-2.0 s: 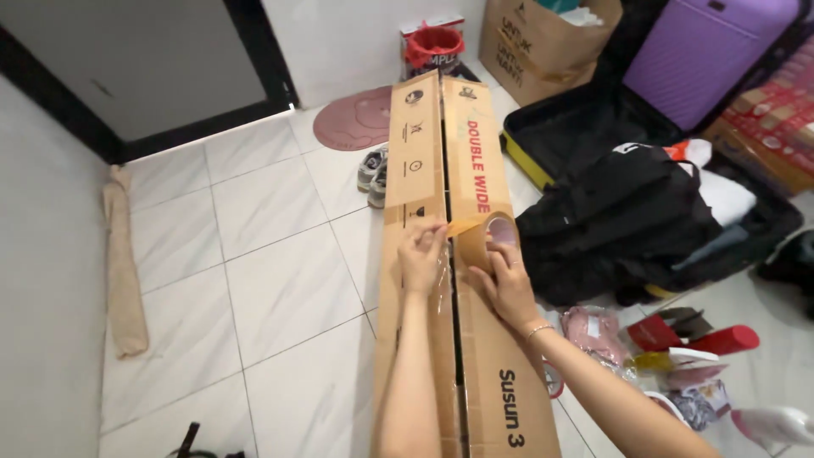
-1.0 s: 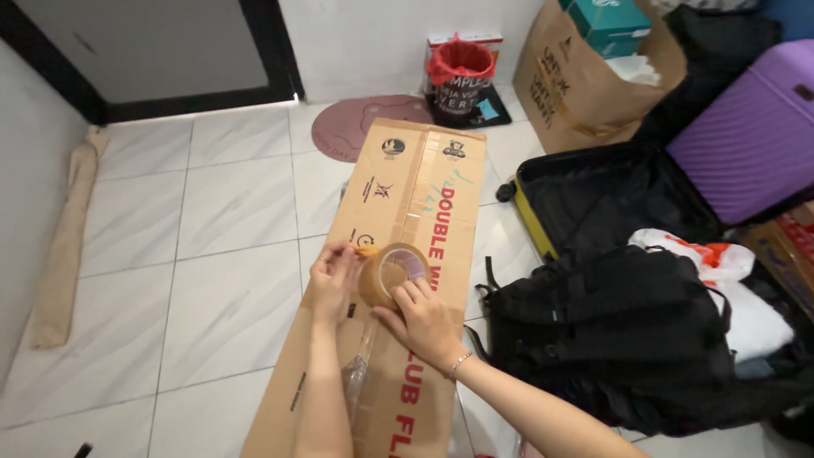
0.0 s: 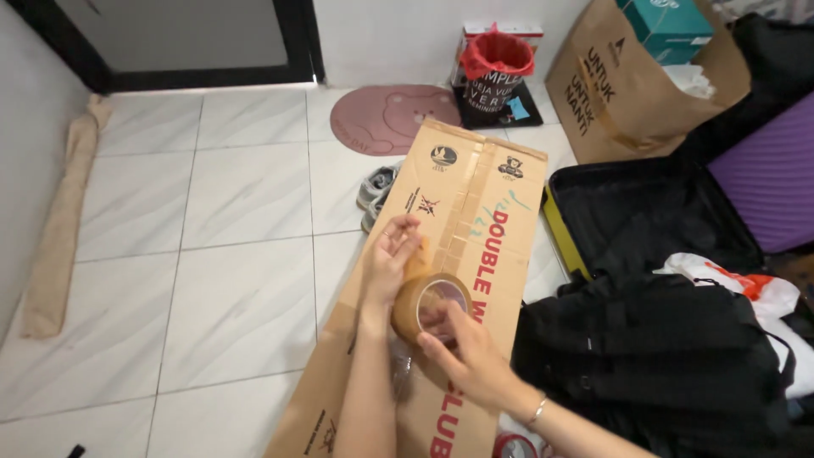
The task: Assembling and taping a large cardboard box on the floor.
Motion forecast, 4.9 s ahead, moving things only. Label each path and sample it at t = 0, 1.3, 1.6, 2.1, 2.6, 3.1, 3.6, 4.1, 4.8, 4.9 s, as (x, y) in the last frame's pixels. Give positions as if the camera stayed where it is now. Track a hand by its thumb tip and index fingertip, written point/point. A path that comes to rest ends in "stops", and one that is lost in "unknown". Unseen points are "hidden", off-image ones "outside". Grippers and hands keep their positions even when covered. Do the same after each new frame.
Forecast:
long cardboard box: (426, 299) (424, 268) stops
brown packing tape roll: (431, 309) (478, 263) (448, 239) (440, 250) (448, 256) (434, 284) (431, 292) (426, 291) stops
left hand: (417, 235)/(417, 225) (492, 277)/(486, 256) (452, 253)/(452, 238) (444, 246)/(446, 248) (454, 251)/(448, 256) (442, 263)/(434, 273) (448, 267)/(438, 288) (442, 268)/(431, 289) (446, 264)/(431, 293) (447, 261)/(431, 290)
right hand: (426, 338)/(434, 316) (513, 110)/(509, 105) (489, 86)/(490, 84) (464, 124)/(467, 121) (466, 139)/(477, 136) (454, 137)/(463, 137) (450, 176)/(458, 147) (455, 216)/(447, 188) (439, 190)/(454, 160) (426, 202)/(442, 164)

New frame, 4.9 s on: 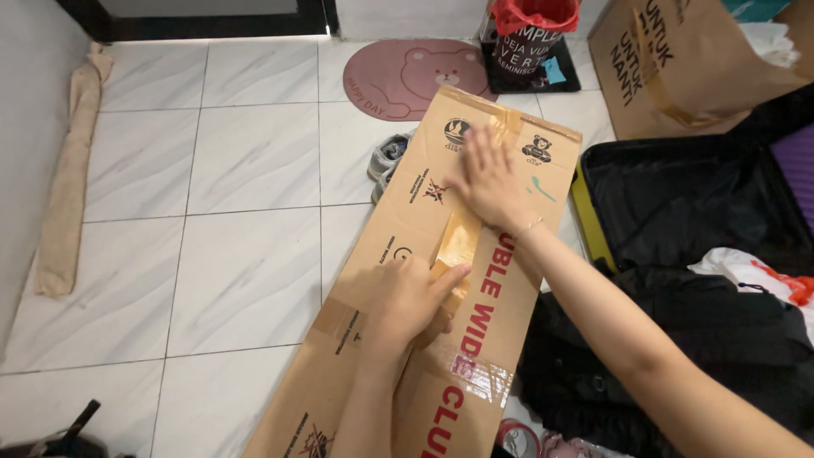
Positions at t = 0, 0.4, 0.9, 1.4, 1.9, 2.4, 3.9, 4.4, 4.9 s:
long cardboard box: (432, 274) (432, 274) (432, 274) (432, 274) (432, 274) (387, 382) outside outside outside
brown packing tape roll: (441, 293) (434, 330) outside outside outside outside outside outside outside
left hand: (469, 265)/(446, 297) (442, 311)/(432, 322) (380, 440)/(365, 436) outside unknown
right hand: (447, 182)/(470, 137) (422, 223)/(432, 175) (425, 217)/(434, 169) (430, 207)/(446, 165) (439, 199)/(459, 170) (417, 256)/(446, 220) outside outside outside

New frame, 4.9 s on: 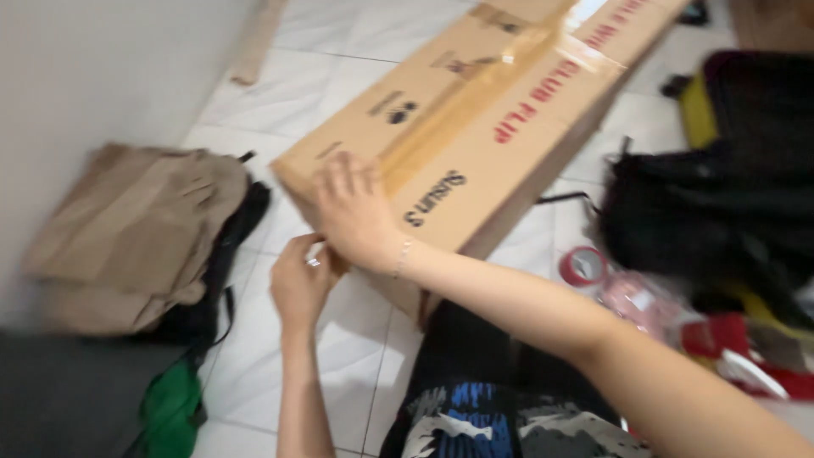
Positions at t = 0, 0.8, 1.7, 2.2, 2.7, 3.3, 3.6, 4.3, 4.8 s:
long cardboard box: (471, 114) (494, 124) stops
brown packing tape roll: (326, 263) (350, 276) (361, 262) (359, 256) (359, 264) (360, 268) (359, 267) (359, 256) (359, 325)
small metal scissors: hidden hidden (584, 258) (473, 345) (391, 302) (378, 288) (375, 276) (472, 312) (509, 325)
left hand: (323, 247)/(321, 238) (348, 250)/(340, 243) (365, 245)/(354, 229) (368, 237)/(355, 221) (358, 241)/(354, 228) (361, 251)/(351, 231) (362, 249)/(353, 229) (368, 257)/(358, 232) (355, 286)/(361, 279)
right hand: (322, 221)/(321, 169) (605, 257)/(605, 253) (580, 268)/(582, 249) (457, 346)/(459, 343) (397, 299)/(407, 285) (373, 295)/(389, 286) (377, 284)/(387, 277) (477, 325)/(479, 320) (568, 261)/(572, 259)

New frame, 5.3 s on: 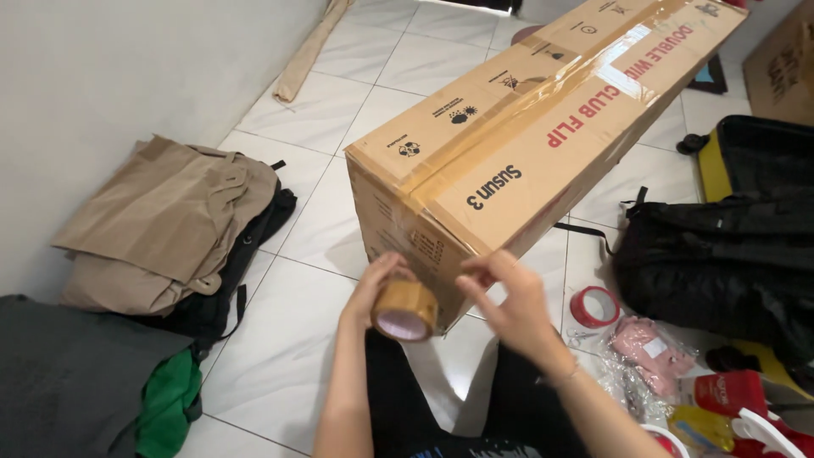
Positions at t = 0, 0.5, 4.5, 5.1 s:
brown packing tape roll: (406, 310) (417, 287) hidden hidden
right hand: (464, 280)/(468, 267) (428, 290)/(439, 273) (635, 44)/(655, 42) (600, 73)/(613, 46)

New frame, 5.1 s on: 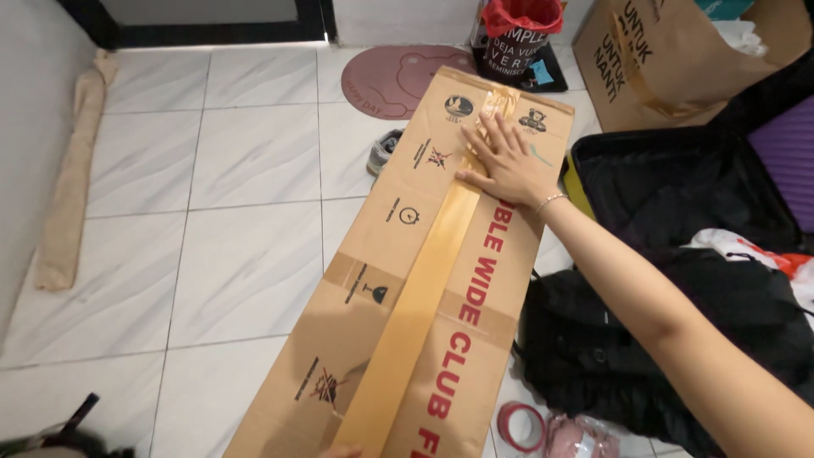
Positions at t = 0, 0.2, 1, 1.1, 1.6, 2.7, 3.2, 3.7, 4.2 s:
right hand: (460, 174)/(465, 127) (448, 199)/(449, 151) (387, 364)/(378, 304) (387, 366)/(378, 305) (386, 362)/(375, 303) (347, 439)/(347, 368) outside outside outside

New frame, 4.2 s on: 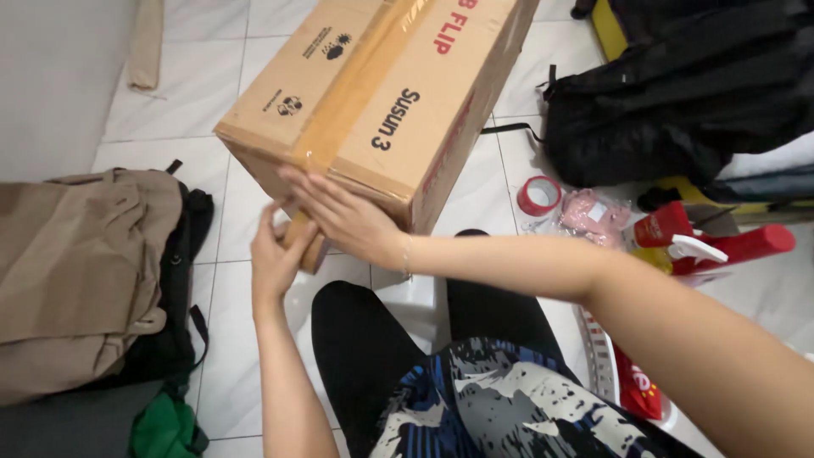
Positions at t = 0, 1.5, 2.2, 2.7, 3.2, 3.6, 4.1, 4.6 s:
brown packing tape roll: (305, 242) (323, 255) (337, 246) (336, 254) (337, 251) (332, 299) (318, 298) hidden
small metal scissors: (534, 225) hidden (440, 278) (363, 261) (376, 260) (489, 259) (488, 209) (488, 209)
left hand: (313, 226)/(286, 203) (313, 240)/(305, 237) (347, 229)/(325, 220) (345, 235)/(323, 224) (348, 234)/(323, 221) (339, 265)/(322, 266) (303, 277)/(291, 278) (271, 312)/(248, 313)
right hand: (322, 216)/(295, 175) (521, 243)/(524, 245) (469, 258)/(448, 268) (370, 271)/(379, 255) (391, 265)/(392, 254) (498, 266)/(498, 257) (460, 282)/(462, 273) (372, 264)/(352, 239)

